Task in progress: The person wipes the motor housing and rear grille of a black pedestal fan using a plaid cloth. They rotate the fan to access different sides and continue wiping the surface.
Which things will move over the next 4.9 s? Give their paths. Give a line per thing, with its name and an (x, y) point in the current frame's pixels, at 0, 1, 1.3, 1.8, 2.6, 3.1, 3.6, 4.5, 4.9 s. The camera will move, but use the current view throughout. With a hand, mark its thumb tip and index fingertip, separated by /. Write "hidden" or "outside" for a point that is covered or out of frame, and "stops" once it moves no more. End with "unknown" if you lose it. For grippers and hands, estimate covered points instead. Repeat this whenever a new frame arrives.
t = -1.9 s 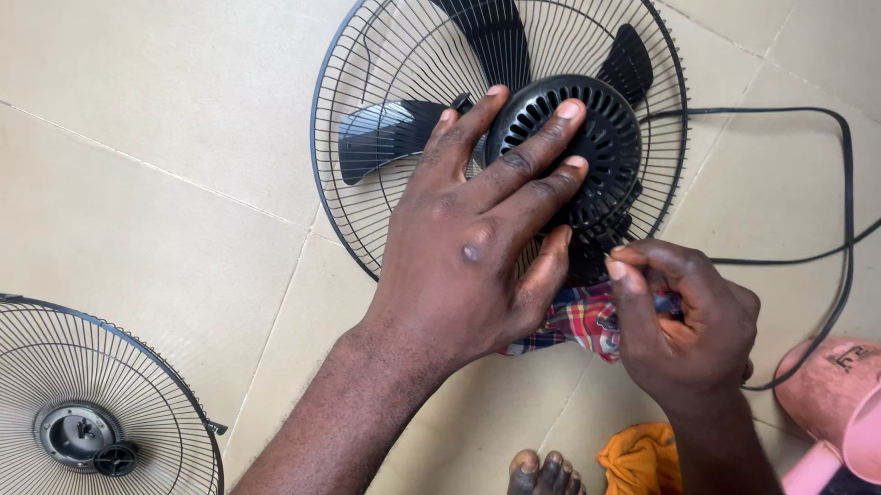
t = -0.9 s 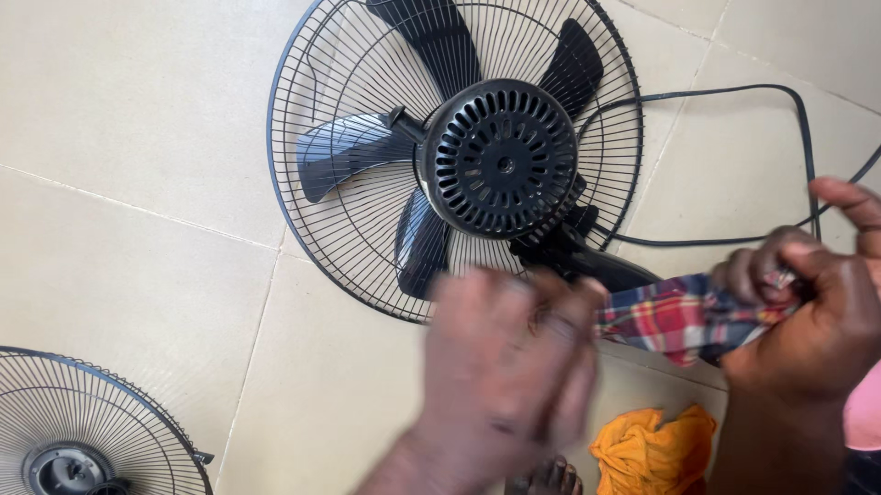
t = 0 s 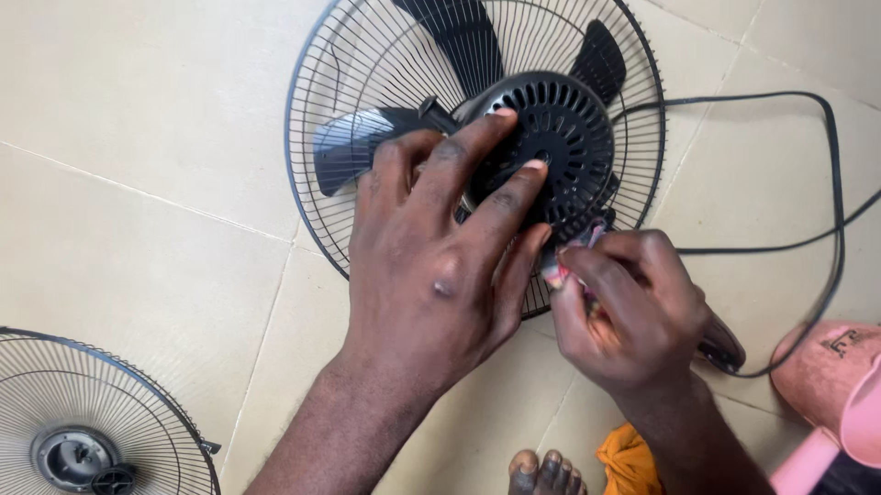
red and blue plaid cloth: (571, 261) (572, 261) (598, 259) (613, 302) (621, 312) (612, 312) (607, 325) (612, 275) (586, 295)
left hand: (531, 228)/(527, 170) (539, 230)/(531, 177) (532, 233)/(524, 188) (523, 237)/(516, 204) (580, 304)/(573, 301) (583, 304)/(574, 289) (571, 261)/(579, 259) (561, 241)/(551, 255) (572, 251)/(544, 259)
right hand: (571, 262)/(571, 236) (567, 270)/(569, 255) (620, 214)/(624, 198) (632, 286)/(624, 280) (642, 282)/(637, 268) (619, 280)/(617, 257) (603, 269)/(605, 244) (570, 239)/(590, 231) (589, 244)/(583, 220)

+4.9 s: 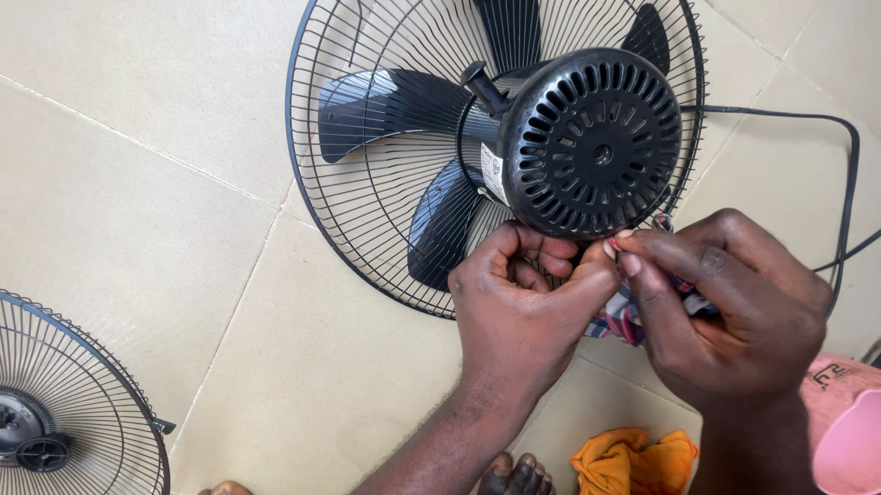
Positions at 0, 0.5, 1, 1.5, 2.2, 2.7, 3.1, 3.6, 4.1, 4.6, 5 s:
red and blue plaid cloth: (622, 309) (607, 306) (616, 311) (657, 301) (624, 324) (570, 343) (642, 358) (587, 321) (546, 314) (552, 315) (530, 347)
black pedestal fan head: (585, 144) (585, 144) (585, 144) (585, 144) (620, 136) (626, 178) (612, 188) (617, 192) (644, 186) (651, 188) (627, 203)
left hand: (610, 258)/(573, 263) (591, 259)/(584, 258) (597, 253)/(583, 256) (601, 252)/(578, 262) (605, 236)/(629, 149) (630, 283)/(648, 191) (632, 303)/(648, 206) (626, 301)/(652, 204) (657, 301)/(680, 208) (657, 313)/(694, 222) (627, 327)/(712, 205)
right hand: (635, 253)/(636, 227) (620, 253)/(622, 238) (629, 248)/(640, 239) (623, 265)/(637, 241) (647, 241)/(694, 217) (633, 257)/(679, 244) (615, 253)/(617, 269) (613, 249)/(639, 252) (634, 248)/(643, 247) (627, 262)/(629, 263) (623, 275)/(599, 265)

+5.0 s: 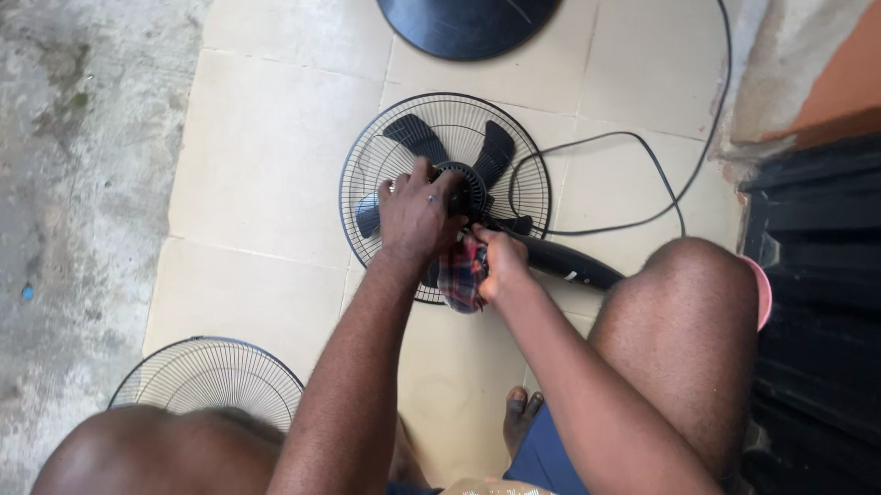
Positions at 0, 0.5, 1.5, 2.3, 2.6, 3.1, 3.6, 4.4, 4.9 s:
red and blue plaid cloth: (463, 272) (620, 239) (482, 245) (478, 196) (476, 229) (475, 224) (476, 189) (464, 196) (468, 195)
left hand: (460, 222)/(455, 176) (443, 221)/(439, 169) (452, 215)/(447, 163) (448, 215)/(445, 161) (450, 218)/(449, 164) (450, 217)/(447, 161) (447, 219)/(449, 161) (446, 229)/(419, 125) (447, 229)/(414, 127)
right hand: (479, 223)/(469, 224) (651, 202)/(655, 219) (497, 222)/(499, 225) (475, 197)/(479, 188) (489, 176)/(492, 179) (494, 188)/(508, 187) (493, 180)/(503, 175) (463, 190)/(465, 181) (472, 191)/(474, 174)

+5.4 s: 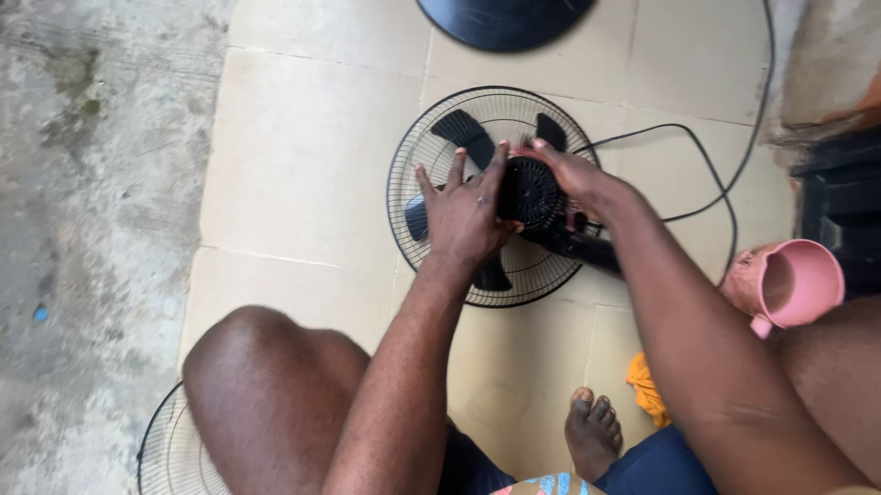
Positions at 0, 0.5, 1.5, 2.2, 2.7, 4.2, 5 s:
red and blue plaid cloth: (575, 213) (579, 222) (564, 233) (574, 237) (580, 240) (557, 302) (579, 309)
left hand: (521, 231)/(506, 139) (519, 236)/(507, 159) (517, 229)/(505, 158) (516, 234)/(506, 165) (521, 235)/(509, 172) (532, 232)/(519, 161) (575, 290)/(558, 307)
right hand: (541, 147)/(520, 165) (586, 205)/(578, 192) (554, 228)/(561, 222) (553, 235)/(561, 223) (587, 243)/(593, 236) (560, 313)/(567, 292) (589, 299)/(592, 291)

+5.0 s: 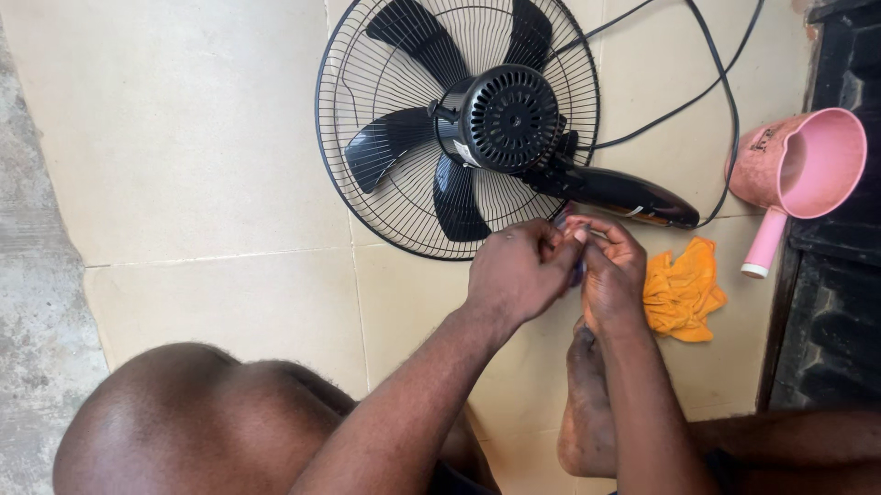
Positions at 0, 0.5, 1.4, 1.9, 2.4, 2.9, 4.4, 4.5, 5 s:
red and blue plaid cloth: (573, 254) (533, 291) (548, 251) (544, 247) (545, 232) (545, 201) (536, 206) stops
black pedestal fan head: (504, 120) (504, 120) (504, 120) (504, 120) (504, 120) (488, 120) stops
left hand: (574, 243)/(551, 259) (555, 216)/(543, 227) (545, 201)/(544, 222) (536, 204)/(536, 215) (534, 205)/(541, 200) (536, 196)/(532, 159) (531, 198)/(531, 171) stops
right hand: (578, 234)/(580, 223) (556, 242)/(557, 230) (556, 210)/(556, 211) (549, 195)/(558, 194) (553, 200)/(561, 191) (549, 196)/(553, 189) (542, 197)/(545, 197) (541, 200)/(538, 199) (545, 199)/(548, 197)

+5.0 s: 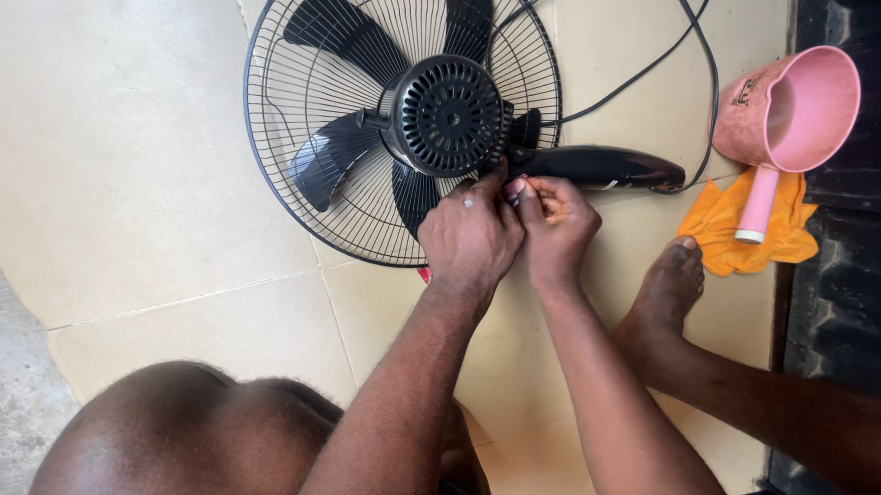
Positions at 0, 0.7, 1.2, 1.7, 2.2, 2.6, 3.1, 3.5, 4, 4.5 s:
red and blue plaid cloth: (515, 191) (537, 157) (566, 171) (589, 185) (571, 139) (559, 169) (554, 159) (611, 128) (553, 146) (565, 129)
black pedestal fan head: (447, 117) (452, 108) (450, 107) (456, 112) (448, 116) (438, 114) (436, 114) (440, 124) (447, 121) (430, 138)
left hand: (506, 195)/(500, 163) (510, 196)/(505, 160) (515, 210)/(504, 155) (499, 217)/(509, 153) (500, 215)/(510, 165) (512, 223)/(506, 152) (534, 180)/(504, 145) (518, 180)/(495, 153) (516, 184)/(498, 164) (515, 189)/(497, 161)
right hand: (523, 187)/(527, 184) (533, 178)/(542, 170) (592, 165)/(624, 147) (601, 149)/(602, 139) (538, 157)/(539, 143) (556, 139)/(545, 134) (530, 143)/(524, 137) (523, 145)/(519, 135) (558, 126)/(542, 126) (551, 151)/(537, 140)

